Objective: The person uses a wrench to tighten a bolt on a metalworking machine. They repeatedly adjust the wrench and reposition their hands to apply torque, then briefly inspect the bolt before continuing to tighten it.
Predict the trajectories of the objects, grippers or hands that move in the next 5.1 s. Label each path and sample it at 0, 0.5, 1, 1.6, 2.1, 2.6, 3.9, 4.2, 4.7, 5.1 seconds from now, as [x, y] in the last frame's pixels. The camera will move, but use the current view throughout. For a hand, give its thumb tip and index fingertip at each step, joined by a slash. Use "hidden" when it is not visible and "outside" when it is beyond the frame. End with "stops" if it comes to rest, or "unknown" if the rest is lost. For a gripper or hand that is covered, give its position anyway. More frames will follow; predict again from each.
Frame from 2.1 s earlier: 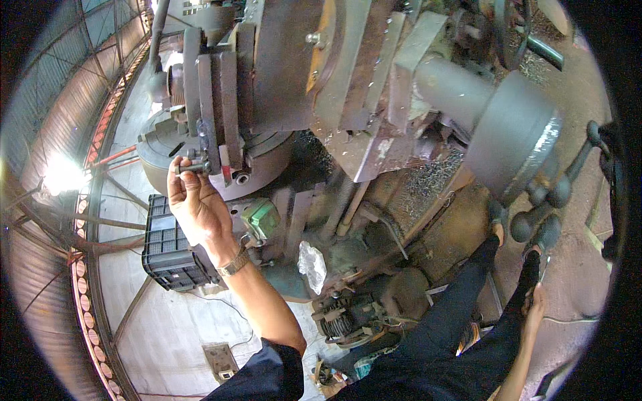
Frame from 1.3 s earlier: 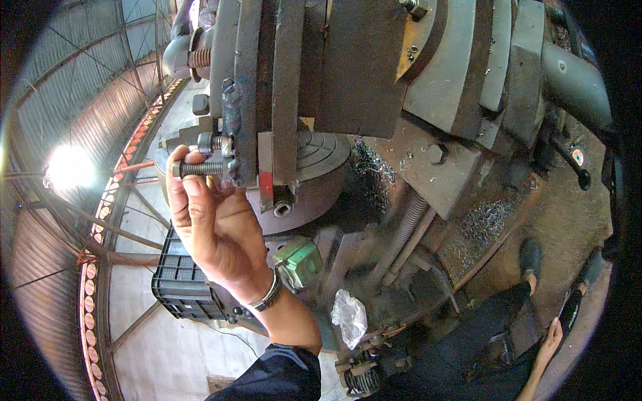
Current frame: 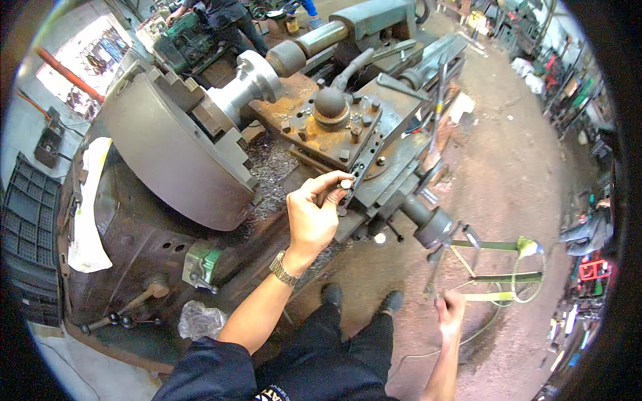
silver combination wrench: [439, 300] [383, 155] [355, 144] [359, 149] [360, 152] [362, 157] [388, 162] [402, 162] stops
left hand: [345, 189]/[348, 175] [360, 198]/[338, 162] [353, 195]/[333, 179] [349, 193]/[333, 177] [344, 192]/[333, 179] [350, 191]/[333, 176] [355, 181]/[347, 168] [379, 188]/[380, 161] [396, 168]/[392, 171] [389, 163]/[388, 168]
right hand: [435, 302]/[441, 307] [385, 161]/[409, 145] [362, 153]/[373, 130] [365, 160]/[376, 136] [364, 164]/[376, 140] [364, 169]/[378, 147] [373, 174]/[408, 159] [390, 171]/[417, 166] [398, 179]/[421, 165] [395, 172]/[414, 165]

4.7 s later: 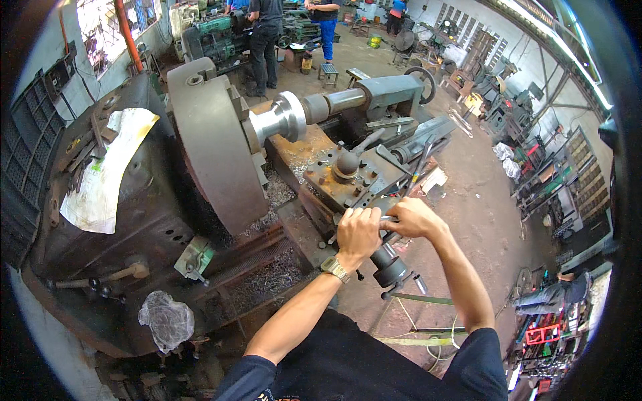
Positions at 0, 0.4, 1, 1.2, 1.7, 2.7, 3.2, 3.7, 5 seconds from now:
silver combination wrench: [386, 220] [384, 217] [369, 248] [365, 249] [360, 251] [349, 257] [368, 248] [370, 224] [362, 209]
left hand: [378, 220]/[375, 221] [374, 215]/[371, 219] [368, 244]/[358, 240] [364, 248]/[357, 242] [366, 262]/[362, 254] [340, 243]/[363, 229] [342, 244]/[353, 217] [341, 236]/[344, 216] [337, 233]/[334, 220]
right hand: [377, 227]/[395, 222] [376, 222]/[390, 220] [367, 245]/[377, 257] [365, 249]/[369, 266] [362, 259]/[387, 269] [345, 261]/[343, 286] [372, 253]/[373, 261] [377, 224]/[382, 237] [367, 210]/[371, 218]

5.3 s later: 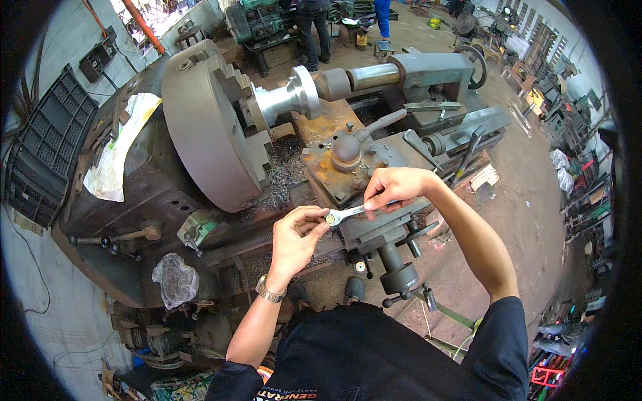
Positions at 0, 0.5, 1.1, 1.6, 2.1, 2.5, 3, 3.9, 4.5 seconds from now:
silver combination wrench: [362, 209] [367, 206] [376, 200] [374, 202] [380, 211] [385, 229] [374, 257] [371, 215] [367, 214]
left hand: [328, 227]/[327, 213] [345, 223]/[341, 207] [370, 197]/[359, 207] [361, 194]/[356, 208] [367, 201]/[361, 213] [375, 213]/[364, 223] [374, 239]/[357, 238] [332, 231]/[337, 206] [331, 228]/[333, 209]
right hand: [366, 211]/[375, 220] [360, 214]/[383, 203] [374, 206]/[389, 199] [374, 207]/[385, 204] [380, 214]/[391, 214] [383, 229]/[394, 231] [374, 255]/[387, 262] [369, 223]/[396, 221] [364, 224]/[390, 220]

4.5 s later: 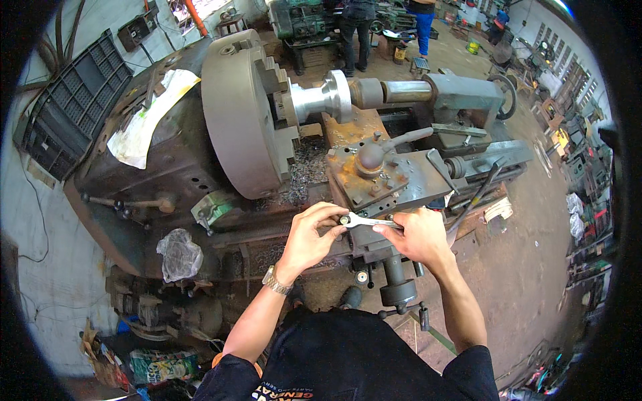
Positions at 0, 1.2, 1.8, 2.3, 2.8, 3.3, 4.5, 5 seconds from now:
silver combination wrench: [379, 223] [397, 244] [380, 265] [371, 265] [377, 249] [380, 222] stops
left hand: [343, 229]/[348, 212] [388, 225]/[378, 231] [379, 254]/[365, 248] [368, 247]/[373, 240] [344, 242]/[356, 217] [340, 235]/[349, 212] [338, 229]/[345, 212] [344, 228]/[351, 213]
right hand: [376, 231]/[401, 232] [396, 246]/[402, 247] [375, 266]/[383, 275] [363, 266]/[375, 275] [380, 257]/[392, 262] [383, 232]/[398, 228] [379, 235]/[399, 236] [380, 234]/[397, 236]

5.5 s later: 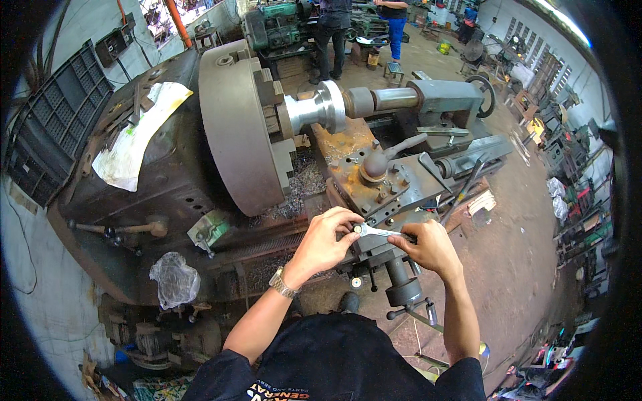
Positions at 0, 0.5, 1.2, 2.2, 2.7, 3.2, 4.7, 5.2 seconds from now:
silver combination wrench: [389, 234] [406, 236] [407, 246] [392, 246] [385, 223] [383, 216] [388, 225] [395, 228]
left hand: [359, 236]/[363, 221] [403, 227]/[390, 233] [400, 233]/[389, 240] [353, 237]/[360, 211] [355, 239]/[357, 221] [353, 238]/[353, 221] [354, 233]/[359, 219] [386, 233]/[376, 225]
right hand: [389, 239]/[403, 239] [402, 237]/[406, 237] [404, 247]/[410, 245] [397, 254]/[413, 263] [391, 230]/[405, 223] [388, 224]/[407, 214] [389, 232]/[412, 231] [388, 232]/[407, 232]

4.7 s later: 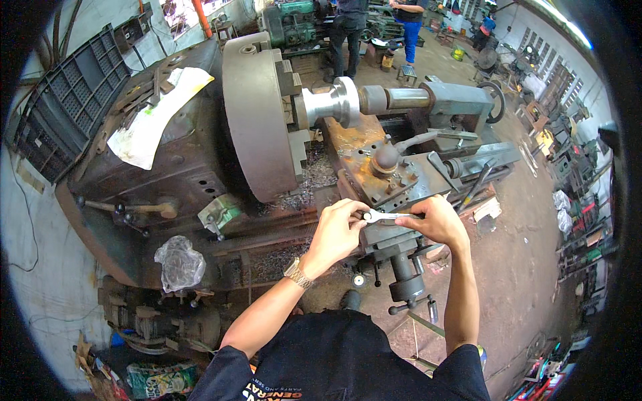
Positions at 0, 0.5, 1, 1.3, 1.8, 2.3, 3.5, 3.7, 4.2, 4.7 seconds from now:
silver combination wrench: [396, 217] [403, 220] [411, 224] [411, 231] [408, 253] [398, 261] [391, 217] [393, 219] [405, 218] [408, 219]
left hand: [363, 222]/[368, 209] [394, 223]/[385, 216] [404, 215]/[392, 224] [405, 219]/[393, 226] [404, 240]/[389, 242] [395, 250]/[386, 245] [363, 230]/[365, 212] [368, 227]/[369, 211] [396, 225]/[393, 219] [398, 221]/[392, 220]
right hand: [396, 223]/[418, 224] [396, 223]/[414, 225] [403, 223]/[411, 224] [406, 227]/[416, 233] [403, 254]/[411, 256] [392, 260]/[403, 273] [393, 224]/[414, 221] [393, 225]/[414, 224] stops

